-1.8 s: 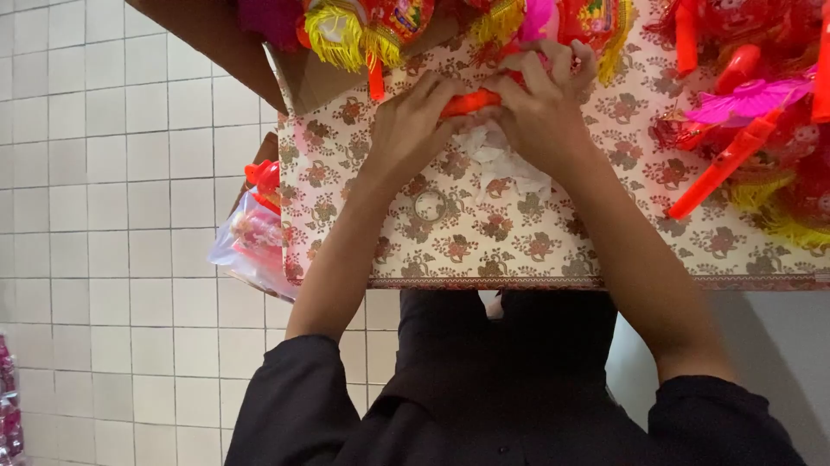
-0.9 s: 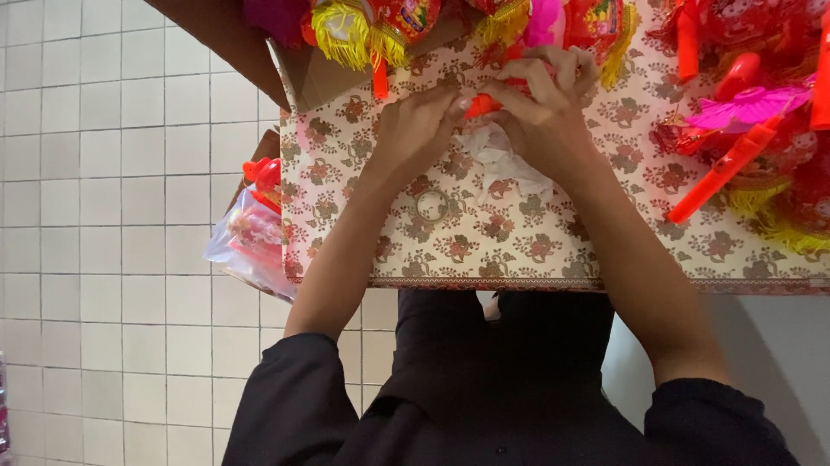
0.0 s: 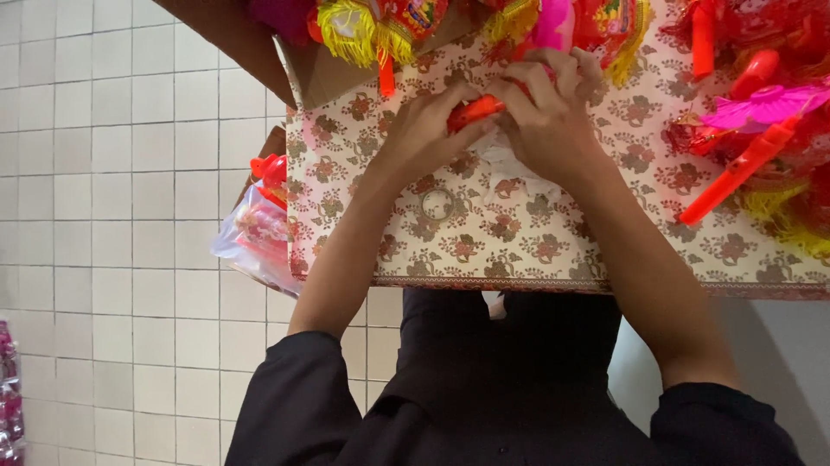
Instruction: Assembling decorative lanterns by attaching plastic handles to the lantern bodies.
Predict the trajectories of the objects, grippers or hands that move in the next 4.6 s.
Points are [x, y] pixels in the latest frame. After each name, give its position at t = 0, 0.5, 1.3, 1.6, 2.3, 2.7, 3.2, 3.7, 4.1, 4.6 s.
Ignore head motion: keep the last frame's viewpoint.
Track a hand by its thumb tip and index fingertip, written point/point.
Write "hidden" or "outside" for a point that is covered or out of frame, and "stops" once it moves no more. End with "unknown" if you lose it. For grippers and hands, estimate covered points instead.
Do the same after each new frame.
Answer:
red plastic handle tube: [466, 115] [466, 121] [447, 124] [442, 116] [411, 83] [432, 82] [441, 89] [435, 86] [437, 74] [427, 71]
small red handle cap: [494, 105] [487, 111] [485, 123] stops
blue and white battery: hidden hidden hidden [480, 113] [439, 200] [436, 205] stops
blue and white battery: hidden hidden hidden hidden hidden hidden hidden hidden [485, 103] [451, 184]
left hand: [492, 124]/[483, 108] [472, 105]/[482, 120] [464, 102]/[467, 104] [477, 112]/[478, 117] [410, 53]/[422, 62] [434, 66]/[441, 71] [464, 102]/[457, 73] [458, 90]/[476, 87] [458, 94]/[478, 88] [423, 77]/[430, 50]
right hand: [491, 98]/[493, 88] [472, 119]/[484, 95] [473, 125]/[474, 91] [486, 107]/[488, 107] [440, 205]/[435, 195] [450, 215]/[446, 207] [460, 156]/[460, 161] [497, 99]/[476, 88] [482, 106]/[468, 93] [443, 187]/[440, 178]

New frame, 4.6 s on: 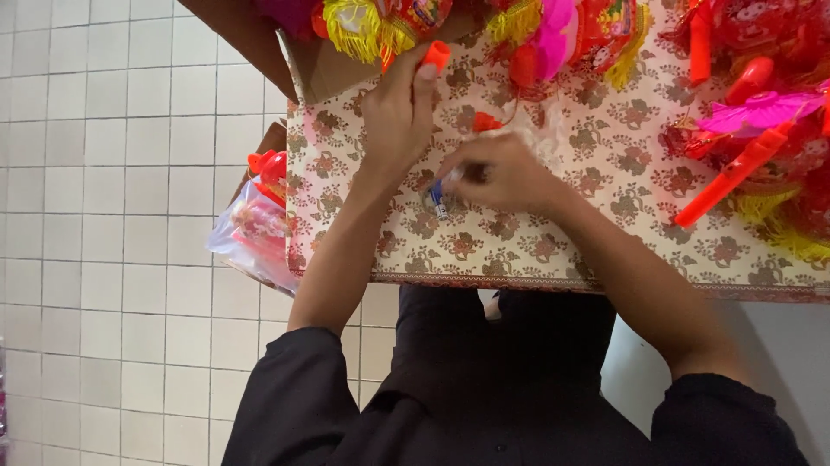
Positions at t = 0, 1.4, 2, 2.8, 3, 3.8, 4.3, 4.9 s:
red plastic handle tube: [429, 67] [451, 95] [456, 98] [454, 105] [464, 111] [468, 110] [461, 104] [462, 98]
small red handle cap: [485, 123] [483, 121] [479, 116] [486, 101] [490, 101] [492, 106] [499, 103] [509, 94]
blue and white battery: [450, 181] [442, 206] stops
left hand: [425, 73]/[433, 47] [459, 104]/[467, 81] [466, 107]/[473, 88] [467, 109]/[473, 87] [468, 101]/[478, 107] [470, 101]/[480, 100] [475, 119]/[476, 89] [466, 112]/[447, 91]
right hand: [443, 184]/[440, 175] [481, 118]/[492, 114] [486, 118]/[490, 103] [493, 101]/[490, 91] [495, 100]/[496, 91] [493, 109]/[497, 96] [488, 105]/[500, 95] [506, 93]/[511, 83]

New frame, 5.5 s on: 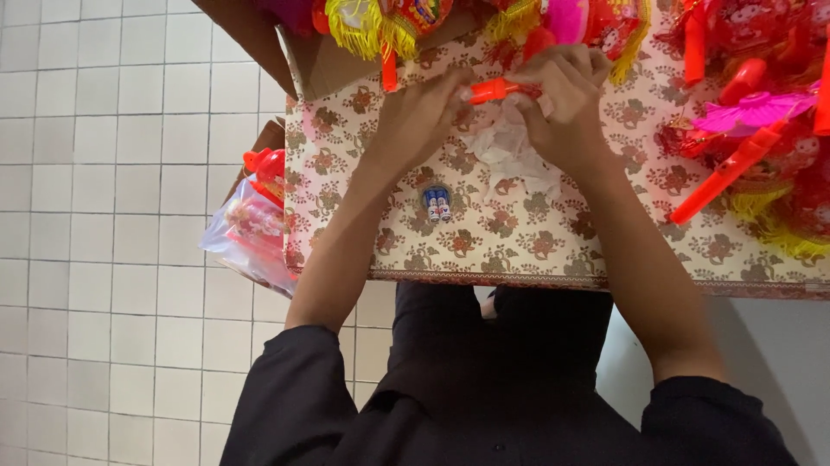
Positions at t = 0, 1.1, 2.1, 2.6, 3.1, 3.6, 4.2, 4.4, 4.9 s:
red plastic handle tube: [475, 93] [474, 99] [456, 65] [430, 63] [381, 43] [345, 43] [458, 76] [459, 79] [434, 72]
small red handle cap: [511, 87] [514, 98] [490, 47] [416, 19] [365, 25] [324, 24] hidden hidden hidden
red lantern with pink top and yellow fringe: [610, 21] [610, 21] [594, 40] [536, 64] [488, 56] [462, 33] [517, 99] [507, 99] [497, 95]
crumpled white tissue: [514, 150] [514, 150] [514, 150] [514, 150] [514, 150] [525, 117] [574, 77] [527, 88] [525, 92]
left hand: [457, 94]/[470, 85] [465, 95]/[474, 81] [456, 75]/[458, 38] [481, 91]/[422, 30] [465, 83]/[379, 36] [433, 67]/[359, 23] [512, 142]/[462, 65] [509, 140]/[454, 65] [494, 124]/[443, 60]
right hand: [515, 95]/[513, 82] [507, 97]/[510, 95] [558, 65]/outside [502, 98]/[547, 29] [524, 85]/[551, 50] [537, 91]/[521, 90] [613, 48]/[588, 47] [521, 72]/[516, 48] [515, 112]/[484, 81]

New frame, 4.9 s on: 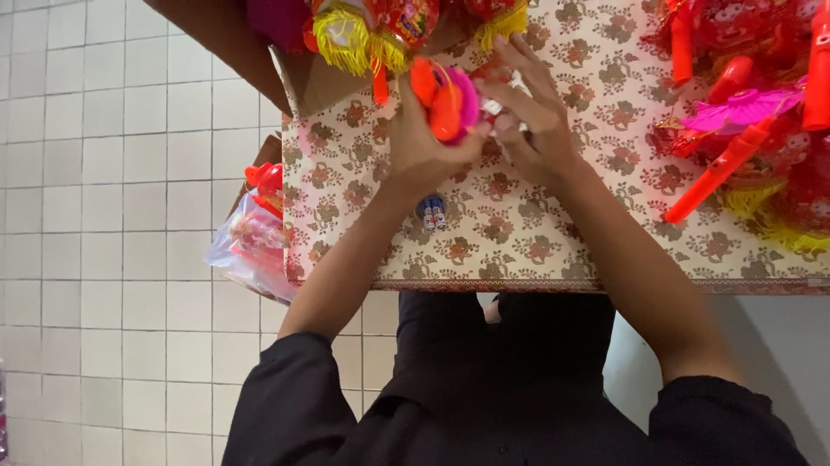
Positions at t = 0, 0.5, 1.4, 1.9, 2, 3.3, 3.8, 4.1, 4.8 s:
red plastic handle tube: [424, 84] [473, 169] [445, 99] [367, 72] [365, 68] [455, 83] [420, 102] [404, 102] [482, 156]
small red handle cap: hidden hidden hidden [349, 54] [348, 49] [449, 61] [404, 88] [392, 96] hidden
red lantern with pink top and yellow fringe: [485, 104] [506, 133] [508, 108] [472, 62] [469, 54] [538, 116] [515, 77] [476, 47] [501, 115]
crumpled white tissue: [506, 104] [519, 102] [531, 89] [484, 114] [498, 104] hidden hidden [511, 86] [517, 97]
left hand: [485, 132]/[432, 72] [505, 191]/[481, 143] [505, 164]/[442, 78] [437, 86]/[383, 49] [430, 85]/[397, 58] [490, 123]/[486, 89] [496, 139]/[448, 81] [482, 116]/[417, 71] [492, 143]/[498, 115]
right hand: [502, 121]/[473, 91] [519, 88]/[517, 118] [538, 89]/[530, 62] [494, 93]/[491, 88] [515, 87]/[513, 77] [622, 54]/[537, 39] [574, 89]/[530, 64] [515, 94]/[501, 79] [513, 90]/[511, 73]

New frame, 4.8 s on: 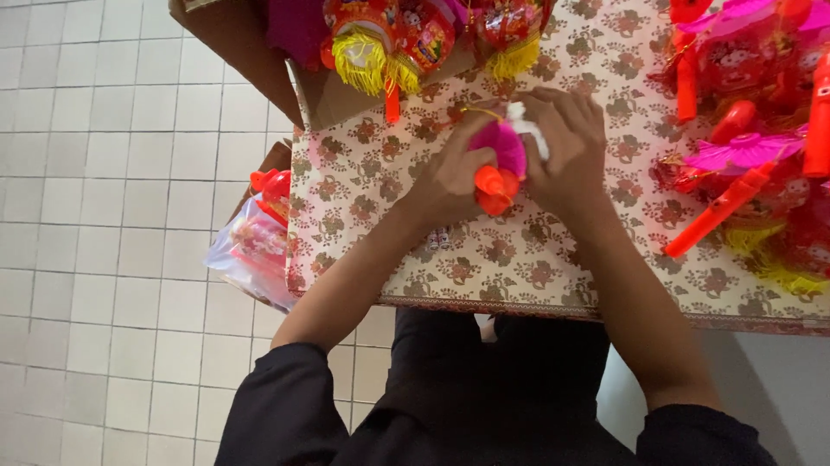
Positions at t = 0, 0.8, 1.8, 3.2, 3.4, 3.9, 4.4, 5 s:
red plastic handle tube: [488, 180] [479, 155] [468, 158] [459, 137] [409, 103] [364, 83] [408, 86] [414, 110]
small red handle cap: hidden hidden hidden hidden hidden [350, 61] [402, 52] [409, 48]
red lantern with pink top and yellow fringe: [508, 142] [512, 138] [506, 122] [489, 118] [476, 100] [455, 70] [501, 131] [541, 87]
crumpled white tissue: [527, 129] [538, 132] [536, 122] [511, 136] [485, 140] [506, 125] [515, 132] [525, 139]
left hand: [498, 168]/[505, 141] [520, 192]/[498, 113] [509, 192]/[488, 147] [510, 179]/[465, 95] [473, 132]/[423, 89] [419, 87]/[400, 72] [461, 122]/[446, 94] [414, 88]/[428, 61]
right hand: [522, 121]/[520, 104] [528, 134]/[520, 115] [514, 128]/[525, 73] [496, 126]/[501, 78] [480, 140]/[489, 85] [526, 110]/[512, 95] [494, 146]/[521, 92] [541, 111]/[576, 94]

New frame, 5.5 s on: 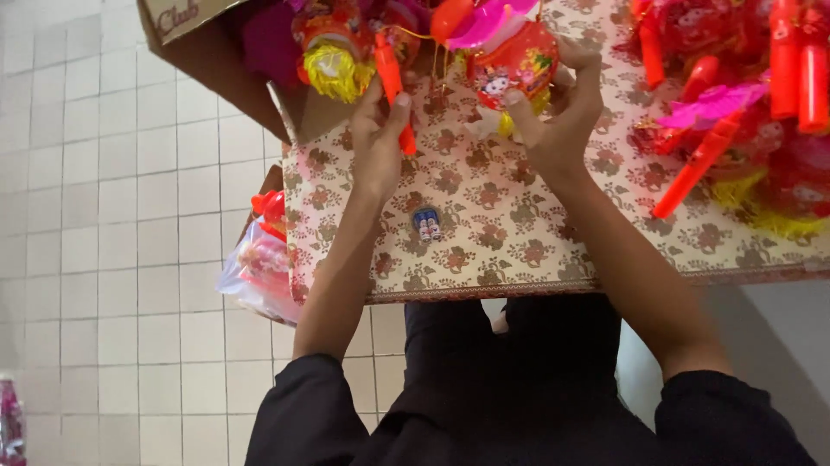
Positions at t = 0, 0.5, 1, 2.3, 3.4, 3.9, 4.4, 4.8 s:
red plastic handle tube: [397, 101] [565, 73] [806, 96] [744, 78] hidden hidden hidden hidden
red lantern with pink top and yellow fringe: [514, 62] [681, 78] outside outside outside outside outside hidden
left hand: [406, 93]/[407, 64] [577, 80]/[573, 43] outside/[815, 41] [797, 124]/[804, 51] [756, 185]/[813, 118] [752, 168]/[808, 115] [613, 136]/[596, 136] [464, 69]/[439, 48]
right hand: [508, 89]/[547, 66] [621, 106]/[734, 74] outside outside outside outside [651, 155]/[635, 156] [549, 76]/[553, 83]

